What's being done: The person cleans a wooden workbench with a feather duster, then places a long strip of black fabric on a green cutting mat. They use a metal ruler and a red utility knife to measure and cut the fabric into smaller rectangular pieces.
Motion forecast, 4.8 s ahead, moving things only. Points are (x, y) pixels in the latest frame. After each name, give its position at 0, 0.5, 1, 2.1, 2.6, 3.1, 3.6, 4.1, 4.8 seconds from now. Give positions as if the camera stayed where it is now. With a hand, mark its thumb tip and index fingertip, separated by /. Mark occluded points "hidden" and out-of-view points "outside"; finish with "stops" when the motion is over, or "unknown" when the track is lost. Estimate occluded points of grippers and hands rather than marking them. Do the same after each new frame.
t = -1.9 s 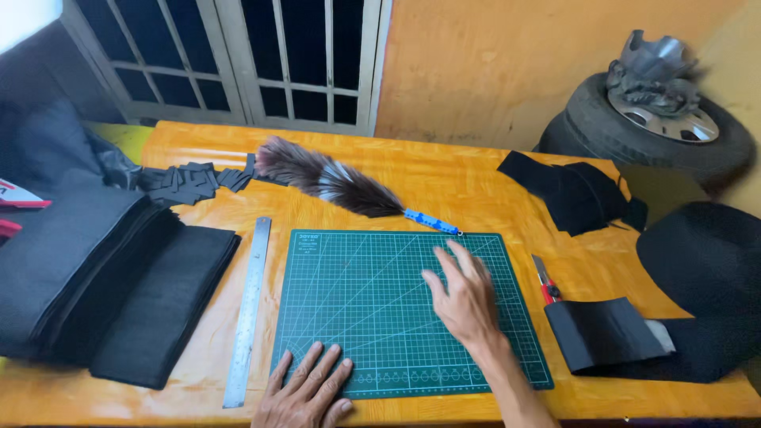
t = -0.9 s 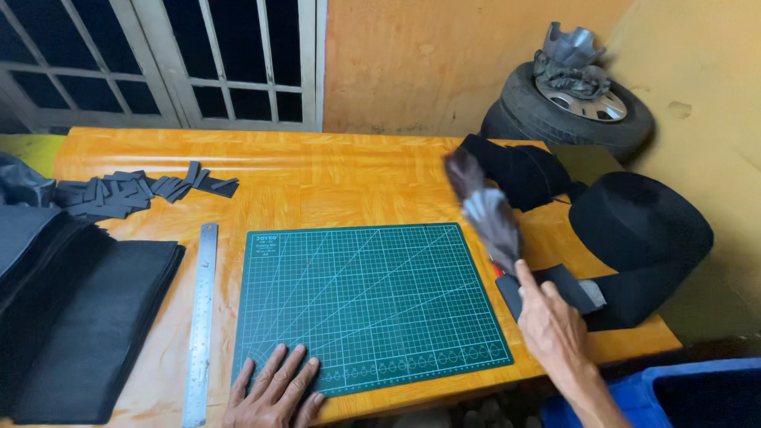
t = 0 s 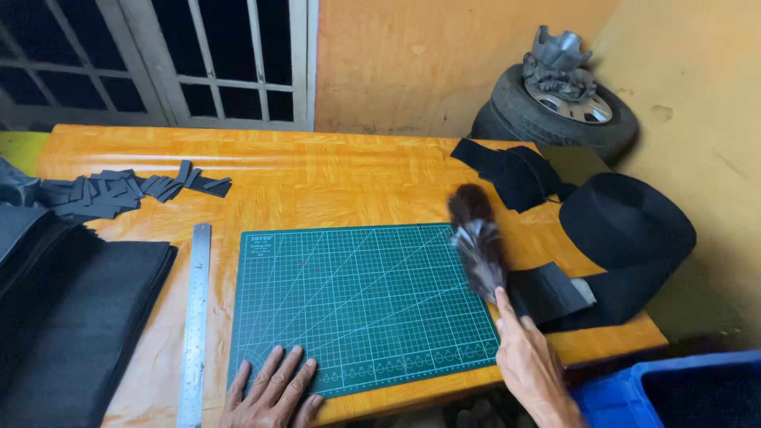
feather duster with blue handle: (478, 244) (456, 166) (434, 159) (189, 134) (251, 239) (342, 281) (440, 198) (306, 146) (290, 167)
right hand: (500, 325)/(497, 289) (466, 219)/(466, 191) (455, 234)/(452, 202) (255, 217)/(244, 182) (315, 305)/(308, 270) (421, 377)/(405, 335) (477, 312)/(484, 281) (363, 201)/(355, 183) (370, 194)/(360, 184)

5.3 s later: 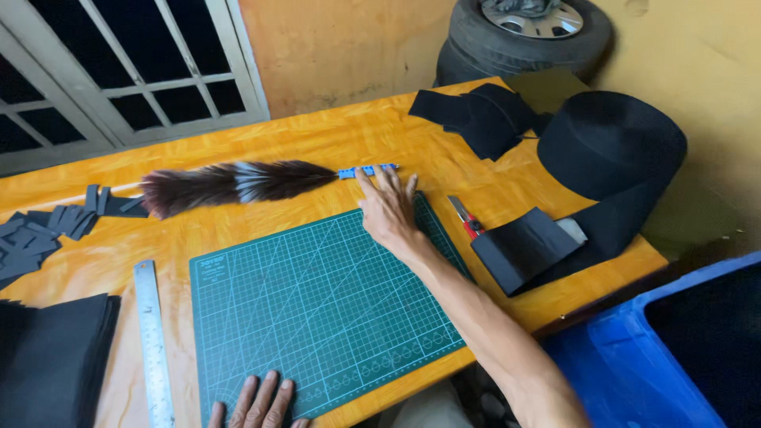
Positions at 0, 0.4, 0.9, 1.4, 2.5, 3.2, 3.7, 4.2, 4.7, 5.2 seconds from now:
long black fabric strip: (529, 250) (525, 250) (517, 230) (458, 288) (471, 282) (464, 289) (447, 300) (434, 303) (425, 304) (427, 304)
left hand: (302, 412)/(287, 379) (304, 406)/(283, 370) (304, 406)/(279, 372) (325, 372)/(313, 322) (414, 350)/(406, 309) (386, 335)/(369, 283) (363, 344)/(331, 298) (321, 328)/(327, 307) (302, 328)/(307, 305) (294, 329)/(284, 311)
right hand: (363, 204)/(359, 168) (535, 241)/(570, 228) (525, 259)/(600, 240) (469, 293)/(465, 275) (596, 164)/(596, 139) (563, 138)/(583, 134) (575, 210)/(588, 197) (568, 223)/(573, 207) (578, 228)/(587, 208) (585, 163)/(593, 148)

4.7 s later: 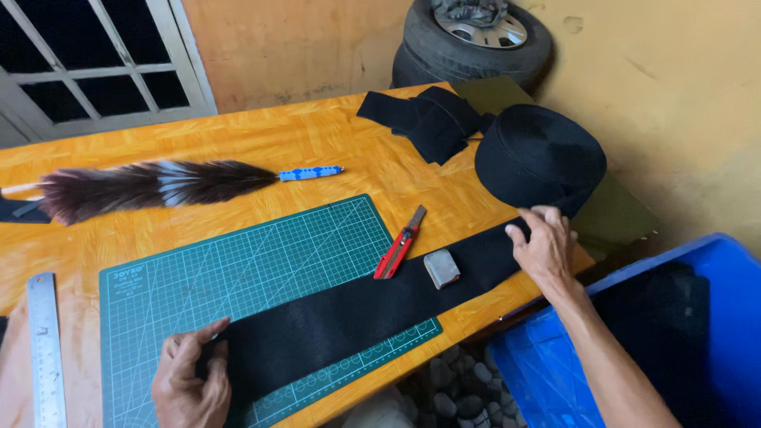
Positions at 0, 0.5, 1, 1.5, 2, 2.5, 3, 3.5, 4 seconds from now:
long black fabric strip: (363, 311) (363, 311) (344, 324) (328, 330) (337, 325) (313, 328) (300, 343) (293, 340) (319, 325)
black fabric roll: (540, 158) (541, 149) (538, 151) (517, 163) stops
small grey block weight: (442, 269) (442, 269) (442, 269) (442, 269) (471, 260) (464, 246) (466, 271) stops
left hand: (219, 346)/(224, 321) (206, 349)/(194, 329) (187, 365)/(174, 344) (180, 372)/(165, 345) (177, 369)/(161, 341) (148, 376)/(121, 354) (170, 418)/(149, 393) (199, 420)/(163, 396) (188, 408)/(151, 397)
right hand: (511, 232)/(519, 213) (519, 169)/(526, 154) (497, 188)/(506, 164) (443, 246)/(450, 227) (470, 261)/(489, 234) (454, 243)/(479, 217) (296, 330)/(301, 286) (299, 335)/(302, 289) (281, 372)/(278, 319)

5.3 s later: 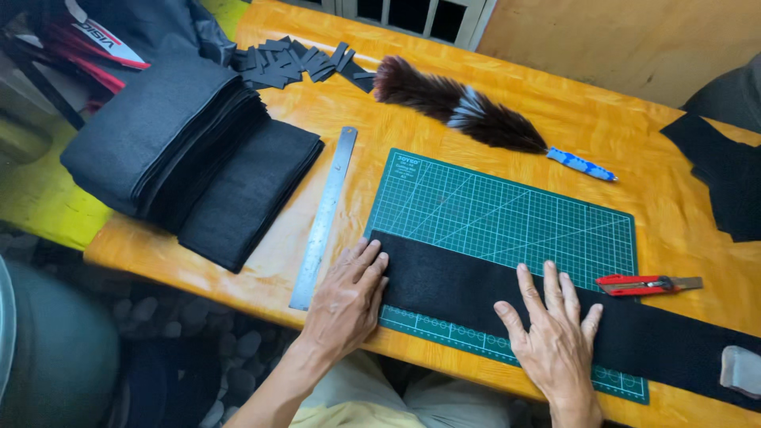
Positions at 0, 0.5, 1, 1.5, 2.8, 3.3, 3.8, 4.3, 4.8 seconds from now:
long black fabric strip: (523, 303) (514, 302) (510, 297) (534, 302) (545, 299) (530, 296) (526, 295) (518, 294) (513, 291)
left hand: (385, 279)/(387, 255) (382, 280)/(384, 254) (376, 272)/(382, 253) (381, 273)/(382, 259) (380, 277)/(400, 247) (379, 275)/(398, 246) (386, 265)/(383, 253) (426, 287)/(445, 257) (445, 295)/(425, 250)
right hand: (497, 308)/(518, 266) (499, 310)/(519, 268) (496, 311)/(516, 268) (425, 308)/(440, 259) (438, 313)/(453, 263) (545, 310)/(555, 274) (536, 317)/(553, 278) (524, 319)/(554, 277) (525, 319)/(556, 277)

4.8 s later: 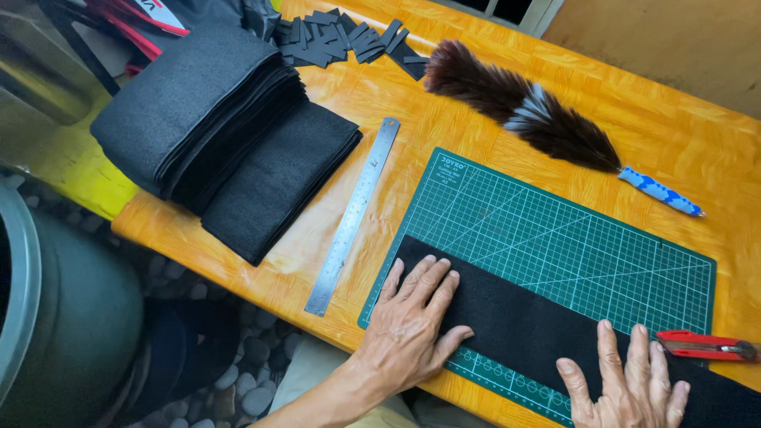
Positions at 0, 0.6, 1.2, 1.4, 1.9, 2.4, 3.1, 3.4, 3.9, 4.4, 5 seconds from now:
long black fabric strip: (553, 335) (551, 336) (544, 338) (543, 335) (550, 338) (555, 335) (594, 355) (564, 342) (541, 333) (539, 334) (536, 327)
left hand: (472, 331)/(457, 275) (444, 310)/(430, 268) (409, 286)/(418, 272) (401, 277)/(406, 272) (434, 301)/(433, 262) (437, 301)/(436, 259) (441, 311)/(434, 262) (440, 308)/(435, 259) (404, 277)/(411, 263) stops
right hand: (560, 364)/(605, 323) (560, 365)/(605, 323) (562, 364)/(605, 324) (561, 364)/(604, 324) (561, 367)/(604, 325) (559, 362)/(605, 324) (471, 328)/(492, 283) (552, 350)/(573, 309) (557, 352)/(577, 316) stops

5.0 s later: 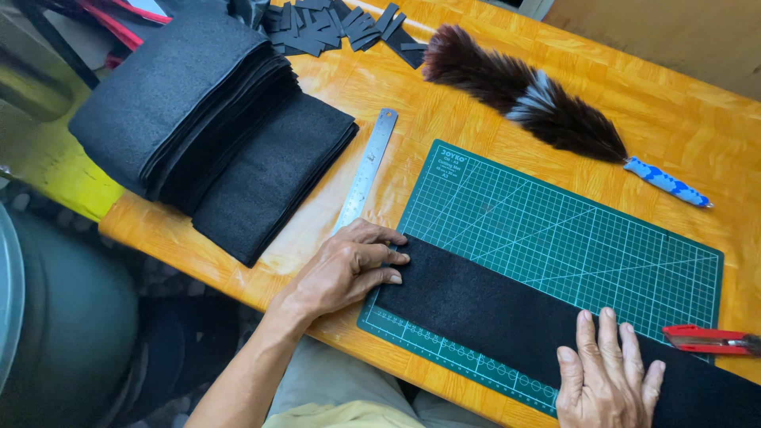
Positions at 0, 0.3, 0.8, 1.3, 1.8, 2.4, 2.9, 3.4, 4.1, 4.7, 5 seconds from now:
long black fabric strip: (541, 328) (540, 327) (540, 326) (547, 327) (545, 324) (543, 323) (556, 326) (562, 327) (533, 329) (520, 324) (534, 325)
left hand: (402, 279)/(407, 261) (401, 278)/(407, 259) (402, 277)/(407, 258) (404, 276)/(415, 250) (405, 272)/(414, 252) (415, 281)/(413, 250) (415, 281)/(418, 251) (411, 284)/(415, 251) (413, 276)/(413, 250) (386, 235)/(406, 250) (410, 281)/(403, 252)
right hand: (562, 348)/(582, 313) (562, 348)/(581, 312) (562, 348)/(581, 313) (562, 349)/(583, 314) (568, 348)/(584, 317) (567, 354)/(584, 324) (569, 350)/(587, 328) (567, 348)/(587, 322) (569, 366)/(589, 338) (576, 358)/(595, 332) (582, 354)/(600, 334)

